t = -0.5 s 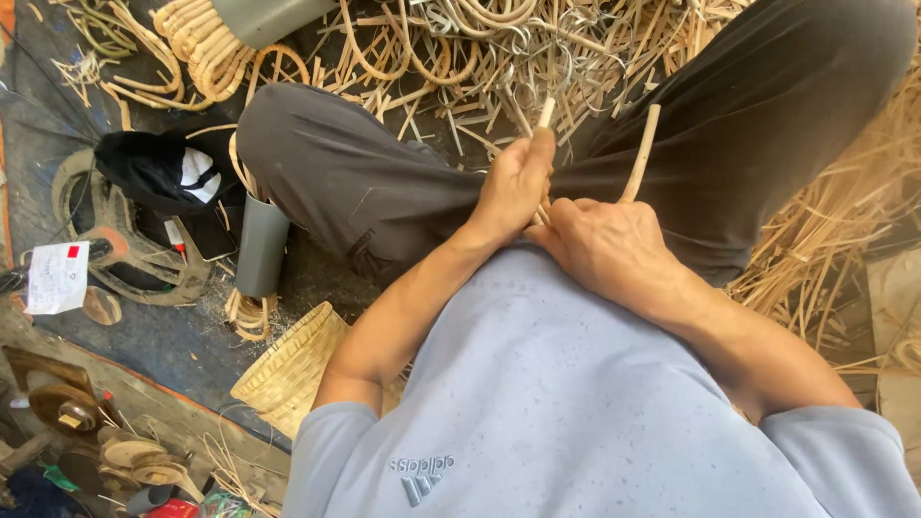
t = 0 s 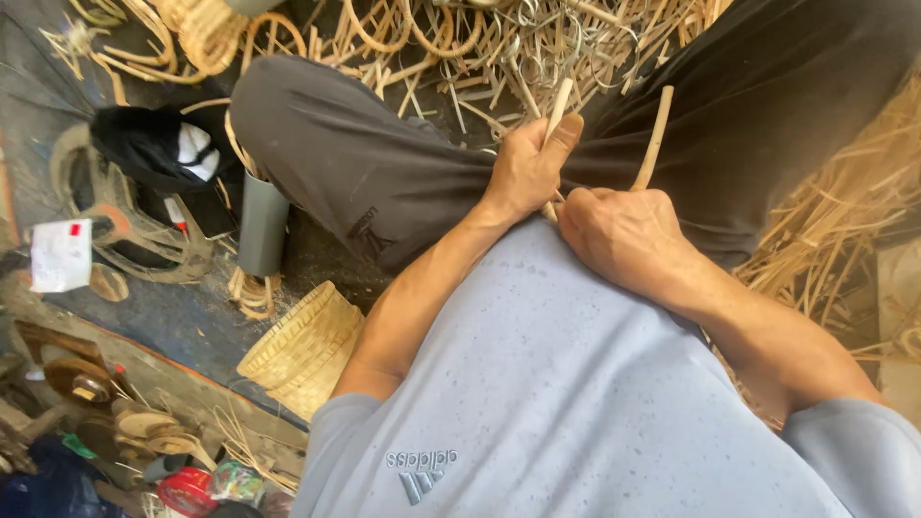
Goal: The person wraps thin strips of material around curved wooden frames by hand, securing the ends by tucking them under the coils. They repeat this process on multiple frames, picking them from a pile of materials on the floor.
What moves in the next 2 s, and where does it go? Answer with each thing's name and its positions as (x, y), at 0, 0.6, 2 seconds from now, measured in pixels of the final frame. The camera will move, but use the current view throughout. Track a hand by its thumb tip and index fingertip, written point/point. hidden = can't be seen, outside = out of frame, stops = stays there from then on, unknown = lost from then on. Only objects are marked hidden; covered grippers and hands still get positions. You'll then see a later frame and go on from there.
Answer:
curved rattan frame: (597, 187) (511, 183) outside
thin rattan wrapping strip: (551, 210) (500, 197) outside
left hand: (576, 121)/(560, 159) (477, 174)/(491, 171) (403, 88)/(378, 59)
right hand: (563, 219)/(589, 228) (517, 212)/(537, 218) (887, 51)/(875, 55)

